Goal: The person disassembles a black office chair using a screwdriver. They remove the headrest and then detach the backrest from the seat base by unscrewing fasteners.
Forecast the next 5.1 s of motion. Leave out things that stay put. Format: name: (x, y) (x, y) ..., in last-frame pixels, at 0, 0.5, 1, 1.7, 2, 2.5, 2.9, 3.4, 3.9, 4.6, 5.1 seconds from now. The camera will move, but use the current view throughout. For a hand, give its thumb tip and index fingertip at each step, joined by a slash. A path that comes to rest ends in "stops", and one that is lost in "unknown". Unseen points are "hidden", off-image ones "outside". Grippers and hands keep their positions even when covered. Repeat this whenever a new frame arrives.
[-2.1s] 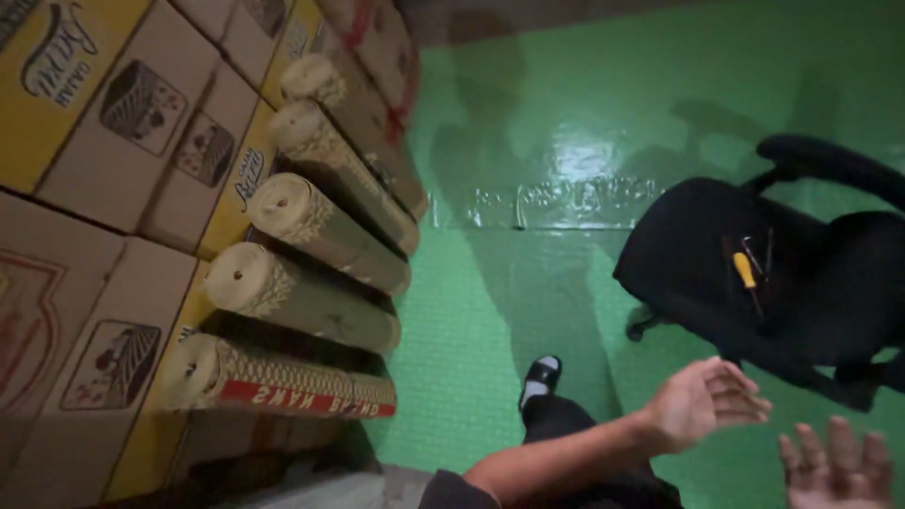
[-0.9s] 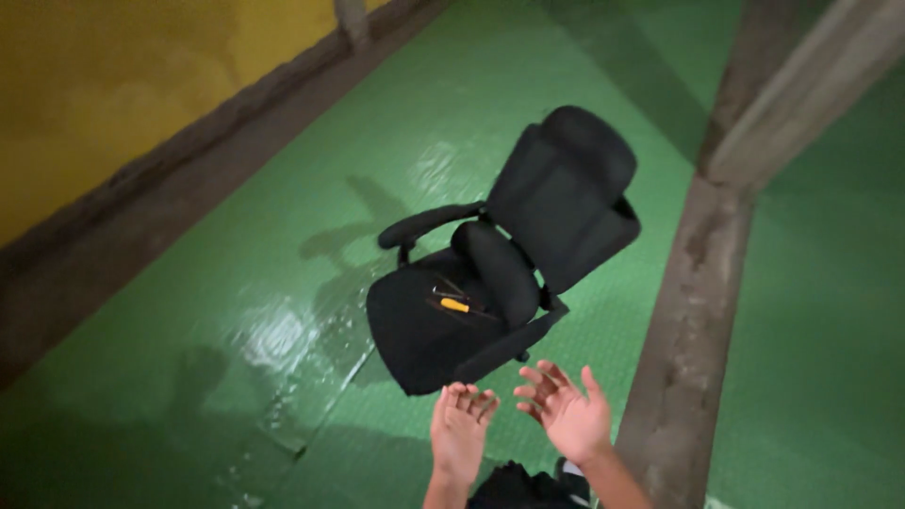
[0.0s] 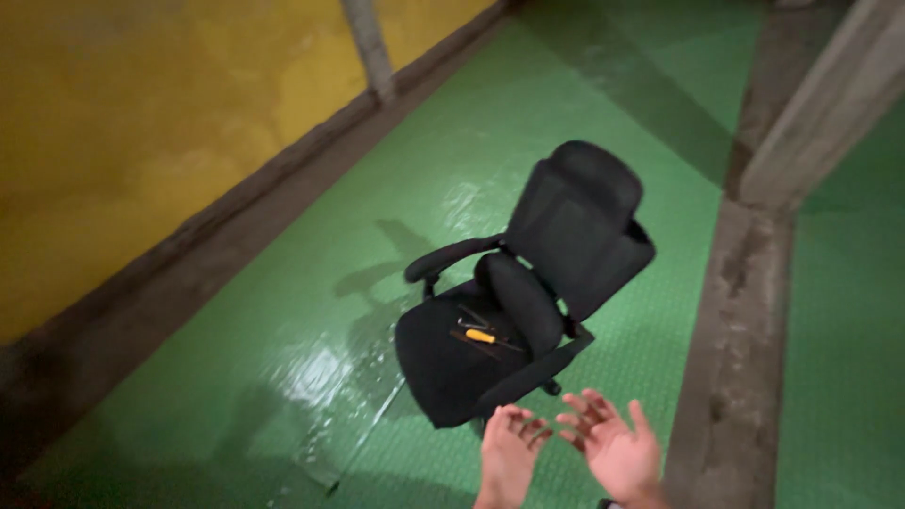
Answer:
black office chair: (520, 297) (520, 297) (520, 297) (520, 297) (520, 297) (520, 297) (520, 297) (540, 330) (556, 322) (529, 300) (539, 301)
long screwdriver with dark red handle: (488, 327) (488, 327) (488, 327) (488, 327) (488, 327) (488, 327) (488, 327) (488, 327) (488, 327) (488, 327) (505, 352)
left hand: (497, 413)/(514, 414) (515, 390)/(532, 398) (506, 405)/(523, 414) (520, 415)/(536, 420) (530, 432)/(544, 429) (479, 427)/(486, 425) (487, 423)/(473, 396) (518, 389)/(505, 371) (515, 374)/(503, 360) (504, 354)/(499, 357) (506, 358)/(501, 361)
right hand: (636, 400)/(586, 392) (655, 411)/(618, 401) (652, 426)/(618, 417) (648, 404)/(617, 404) (655, 395)/(625, 399) (567, 417)/(548, 405) (531, 411)/(533, 395) (529, 373)/(533, 367) (523, 364)/(527, 356) (510, 355)/(516, 353) (506, 347)/(512, 348)

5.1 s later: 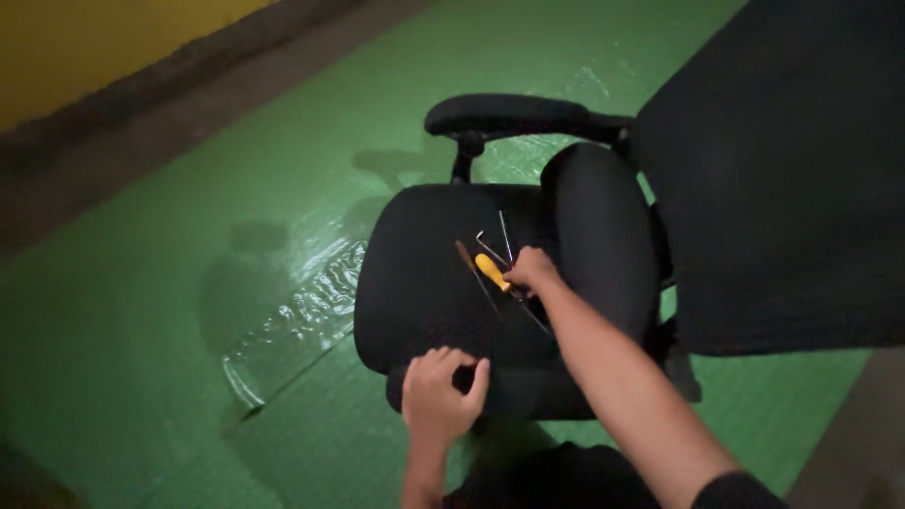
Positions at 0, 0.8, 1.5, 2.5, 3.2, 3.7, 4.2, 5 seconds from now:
black office chair: (605, 240) outside outside outside outside outside (649, 465) (614, 480)
long screwdriver with dark red handle: (511, 259) hidden hidden hidden outside outside outside outside
left hand: (483, 361)/(469, 367) outside unknown
right hand: (504, 277)/(517, 276) outside unknown

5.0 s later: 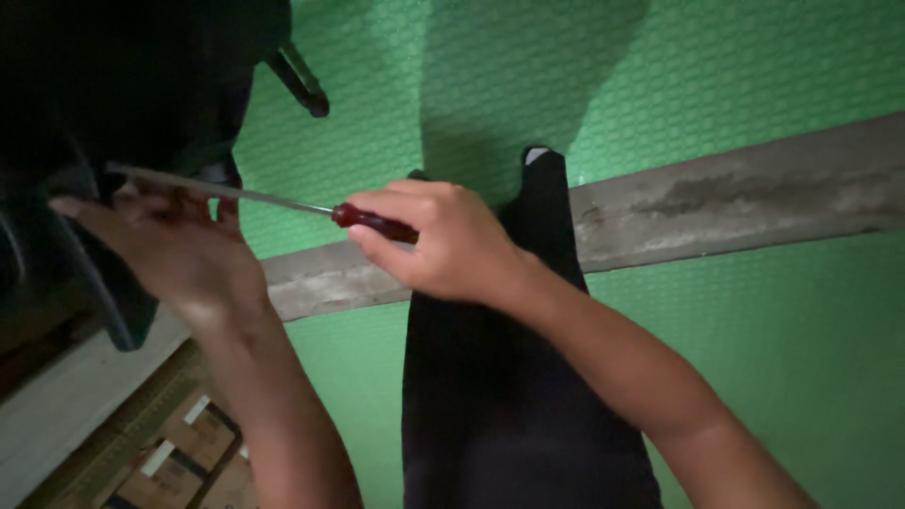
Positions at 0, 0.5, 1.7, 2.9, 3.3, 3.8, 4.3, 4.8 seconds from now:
black office chair: (106, 113) (64, 137) (10, 163) stops
long screwdriver with dark red handle: (304, 208) (307, 209) (316, 418) outside outside outside outside outside
left hand: (66, 228)/(150, 210) (63, 210)/(154, 200) (229, 398)/(260, 369) outside (4, 219)/(19, 216) outside/(4, 132) outside outside
right hand: (357, 237)/(349, 204) (353, 236)/(347, 210) (356, 446)/(387, 447) (39, 336)/(52, 318) (53, 195)/(65, 174) (19, 139)/(24, 113) outside outside

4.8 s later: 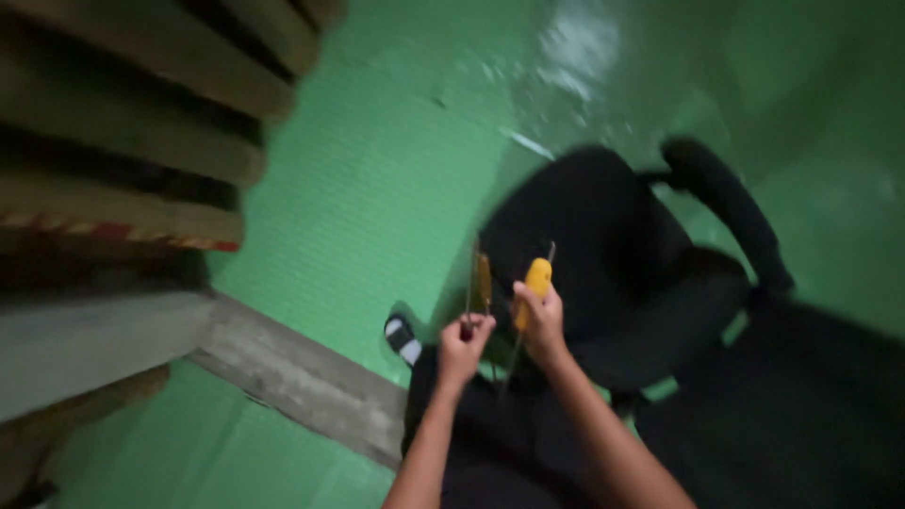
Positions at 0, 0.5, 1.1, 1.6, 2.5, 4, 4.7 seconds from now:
long screwdriver with dark red handle: (468, 304) (431, 369) (429, 320) (391, 235) (273, 170) hidden hidden
yellow-handled screwdriver: (526, 308) (482, 344) (506, 274) (452, 212) (362, 159) hidden hidden
thin brown-handled screwdriver: (486, 301) (411, 419) (428, 390) (388, 275) (227, 196) hidden hidden
long metal hex key: (547, 276) (442, 392) (508, 322) (455, 206) (264, 76) hidden hidden
left hand: (490, 322)/(486, 326) (447, 388)/(446, 385) (459, 352)/(463, 350) (412, 257)/(407, 259) (319, 205)/(284, 195) outside outside
right hand: (516, 286)/(522, 286) (464, 328)/(463, 332) (493, 269)/(493, 270) (410, 200)/(454, 197) (322, 106)/(354, 122) outside outside

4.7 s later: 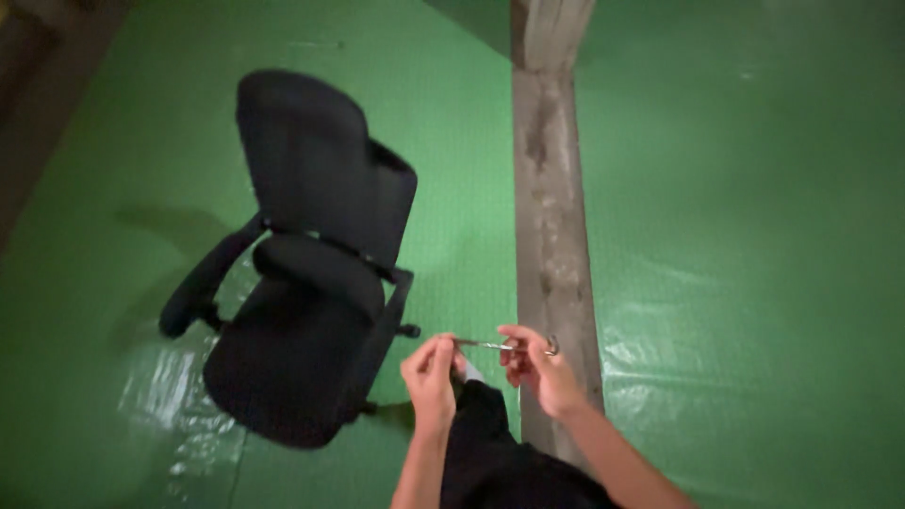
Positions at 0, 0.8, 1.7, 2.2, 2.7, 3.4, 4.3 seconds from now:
long metal hex key: (498, 346) (485, 202) (434, 199) (418, 208) (419, 220) stops
left hand: (447, 342)/(456, 338) (452, 207)/(459, 211) (420, 231)/(415, 238) (410, 236)/(407, 241) (408, 239)/(407, 246) (410, 242)/(409, 246) (399, 248)/(403, 254)
right hand: (537, 340)/(506, 334) (518, 192)/(509, 196) (443, 165)/(443, 174) (425, 180)/(425, 188) (428, 193)/(430, 202) (429, 184)/(421, 187) (429, 191)/(424, 194)

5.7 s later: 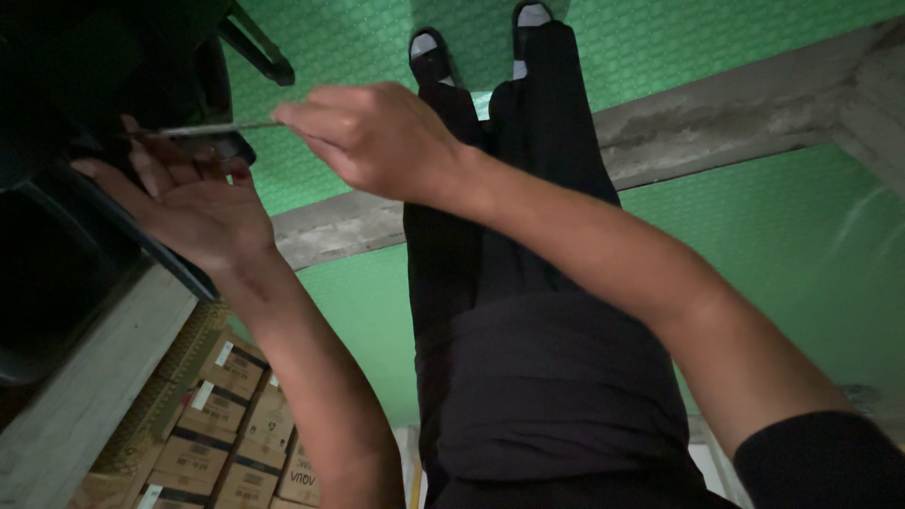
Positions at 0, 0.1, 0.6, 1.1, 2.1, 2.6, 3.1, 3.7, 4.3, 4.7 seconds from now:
black office chair: (85, 127) (85, 127) (85, 127) (85, 127) (85, 127) (85, 127) (85, 127) (85, 127) outside outside
long metal hex key: (212, 127) (208, 127) (227, 153) (247, 228) (268, 175) (256, 131) (302, 117) (160, 142) (171, 157) (208, 169)
left hand: (91, 176)/(132, 118) (90, 177)/(132, 120) (141, 181)/(170, 133) (184, 221)/(217, 193) (206, 186)/(241, 150) (169, 131)/(204, 96) (185, 134)/(210, 89) (252, 325)/(170, 297) (229, 284)/(137, 211) (228, 262)/(132, 196)
right hand: (298, 132)/(282, 119) (287, 127)/(272, 112) (232, 141)/(254, 155) (293, 236)/(328, 234) (371, 207)/(339, 187) (388, 111)/(330, 135) outside/(421, 57) (161, 123)/(166, 135) (160, 142)/(154, 133) (174, 162)/(179, 130)

